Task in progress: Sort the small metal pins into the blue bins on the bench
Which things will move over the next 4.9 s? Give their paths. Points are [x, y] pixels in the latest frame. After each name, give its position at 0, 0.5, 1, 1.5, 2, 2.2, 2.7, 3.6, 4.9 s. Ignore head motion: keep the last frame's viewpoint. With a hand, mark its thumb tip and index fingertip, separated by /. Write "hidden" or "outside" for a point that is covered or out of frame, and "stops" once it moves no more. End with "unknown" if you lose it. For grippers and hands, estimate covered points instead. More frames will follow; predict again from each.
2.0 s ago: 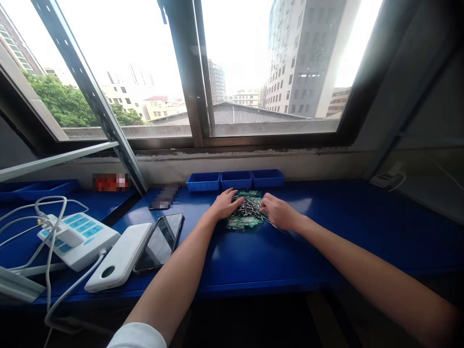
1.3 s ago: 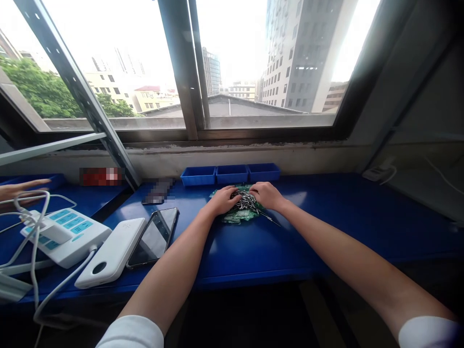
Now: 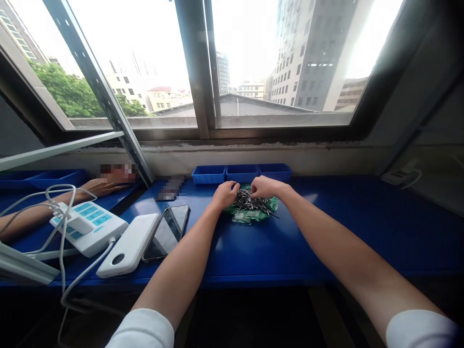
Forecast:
left hand: [239, 184]/[239, 185] [247, 197]/[247, 188] [234, 193]/[243, 186] [248, 199]/[245, 189] [246, 205]/[242, 188] [251, 205]/[249, 189] [252, 202]/[249, 192] [243, 183]/[240, 185] [246, 195]/[242, 187]
right hand: [253, 197]/[255, 197] [250, 197]/[248, 190] [261, 188]/[255, 185] [253, 197]/[251, 189] [252, 197]/[256, 187] [255, 194]/[255, 188] [256, 195]/[256, 186] [259, 183]/[256, 184] [247, 201]/[245, 194]

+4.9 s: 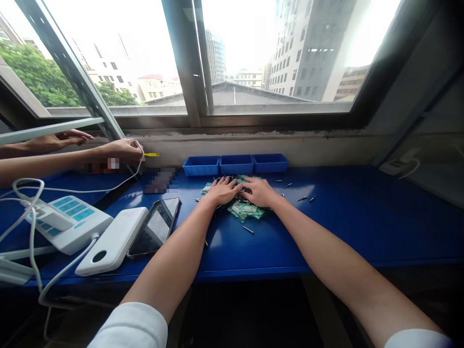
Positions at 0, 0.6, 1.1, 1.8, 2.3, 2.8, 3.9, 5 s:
left hand: [240, 187]/[237, 179] [242, 187]/[239, 176] [241, 193]/[244, 190] [243, 200]/[248, 186] [243, 196]/[248, 189] [244, 188]/[248, 185] [228, 168]/[228, 166] [243, 219]/[234, 186]
right hand: [241, 193]/[239, 186] [258, 191]/[258, 193] [263, 202]/[250, 192] [254, 193]/[249, 189] [258, 179]/[253, 173] [256, 178]/[251, 174] [261, 173]/[260, 171] [247, 187]/[256, 177]

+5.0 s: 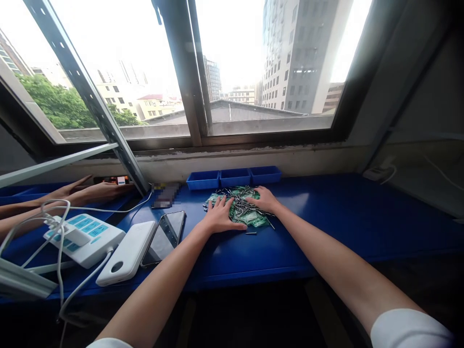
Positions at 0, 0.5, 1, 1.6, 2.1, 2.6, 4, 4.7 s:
left hand: [244, 227]/[234, 197] [222, 194]/[209, 193] [230, 195]/[221, 190] [243, 215]/[230, 197] [226, 186]/[224, 187] [231, 188]/[229, 189] [238, 185]/[235, 184] [241, 186]/[235, 178]
right hand: [246, 198]/[254, 188] [255, 241]/[257, 202] [244, 221]/[252, 189] [248, 186]/[256, 185] [246, 189]/[254, 186] [245, 192]/[252, 187] [243, 183]/[243, 182] [240, 185]/[240, 181]

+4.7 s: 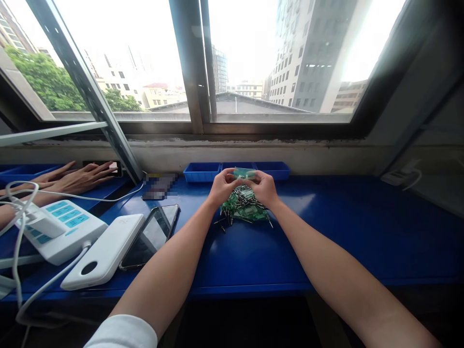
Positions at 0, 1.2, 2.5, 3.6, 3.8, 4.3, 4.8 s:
small green plastic bag: [244, 174] [203, 151] hidden hidden hidden hidden hidden
small green plastic bag: hidden hidden [228, 182] [228, 174] [216, 170] hidden hidden
left hand: [245, 181]/[238, 171] [210, 156]/[201, 149] [231, 184]/[230, 176] [222, 175]/[224, 174] [216, 171]/[214, 170] [213, 163]/[205, 156] [235, 179]/[234, 174]
right hand: [243, 180]/[244, 175] [248, 186]/[247, 183] [247, 185]/[247, 181] [250, 184]/[249, 180] [250, 186]/[248, 183] stops

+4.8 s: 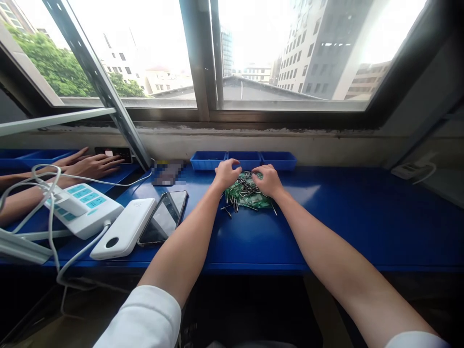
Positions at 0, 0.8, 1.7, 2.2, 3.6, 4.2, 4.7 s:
left hand: [240, 168]/[239, 164] [249, 180]/[248, 182] [251, 183]/[249, 179] [246, 167]/[245, 177] [232, 173]/[232, 174] [232, 183]/[227, 184] [246, 171]/[242, 172]

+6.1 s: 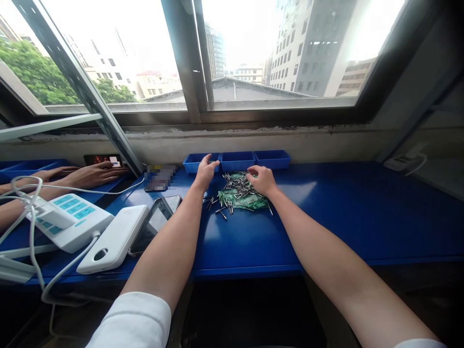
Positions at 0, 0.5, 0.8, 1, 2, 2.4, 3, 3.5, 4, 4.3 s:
pile of metal pins and green bags: [240, 193] [240, 193] [240, 193] [240, 193] [240, 193] [240, 193] [240, 193] [240, 193] [240, 193] [249, 190]
small green plastic bag: hidden [228, 196] [228, 194] [229, 187] [240, 172] [243, 172] [214, 162] [212, 162] [209, 159] [209, 159]
left hand: [218, 162]/[212, 154] [223, 192]/[216, 192] [224, 190]/[221, 189] [231, 179]/[225, 181] [240, 174]/[238, 173] [242, 170]/[234, 156] [211, 159]/[209, 159] [218, 164]/[212, 149] [224, 175]/[228, 171] [232, 179]/[236, 174]
right hand: [249, 175]/[246, 172] [248, 176]/[246, 173] [248, 176]/[246, 173] [245, 175]/[244, 173] [243, 174]/[242, 169] [246, 167]/[249, 174] [247, 171]/[247, 176] [246, 173]/[246, 177] [260, 173]/[255, 170] [263, 175]/[265, 174]

